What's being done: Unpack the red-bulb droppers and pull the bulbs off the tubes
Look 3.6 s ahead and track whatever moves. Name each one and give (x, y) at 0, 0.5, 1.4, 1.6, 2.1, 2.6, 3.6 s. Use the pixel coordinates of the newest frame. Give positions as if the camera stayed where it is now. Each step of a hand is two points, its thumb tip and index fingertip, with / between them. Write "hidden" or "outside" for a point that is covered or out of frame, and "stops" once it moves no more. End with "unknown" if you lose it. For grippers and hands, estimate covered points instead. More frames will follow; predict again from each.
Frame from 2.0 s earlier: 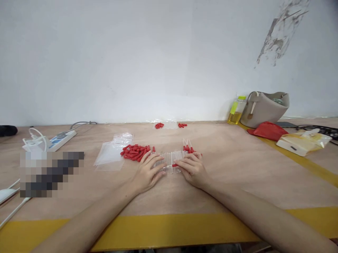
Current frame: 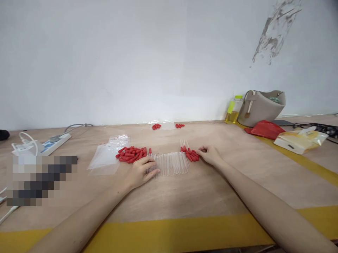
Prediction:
red rubber bulb: hidden hidden (183, 150) (183, 150) (177, 167) (171, 174) (200, 144)
clear dropper tube: hidden hidden (182, 144) (182, 143) (164, 169) (161, 174) (151, 150)
left hand: (157, 170)/(157, 166) (160, 182)/(162, 166) (149, 165)/(153, 158) (150, 167)/(153, 158) (156, 172)/(159, 159) (158, 174)/(160, 174) (145, 157)/(150, 149)
right hand: (197, 151)/(198, 153) (198, 150)/(197, 153) (183, 148)/(186, 149) (184, 146)/(186, 147) (177, 165)/(180, 167) (172, 174)/(175, 175) (201, 145)/(199, 142)

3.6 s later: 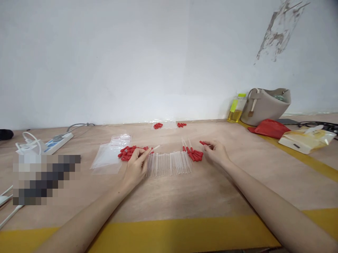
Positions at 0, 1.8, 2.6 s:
red rubber bulb: (203, 143) (198, 153) (198, 153)
clear dropper with red bulb: (187, 146) (187, 146) (173, 175)
left hand: (147, 156)/(153, 148) (159, 174)/(160, 158) (165, 177)/(168, 174)
right hand: (204, 144)/(202, 141) (187, 140)/(191, 143) (174, 177)/(176, 175)

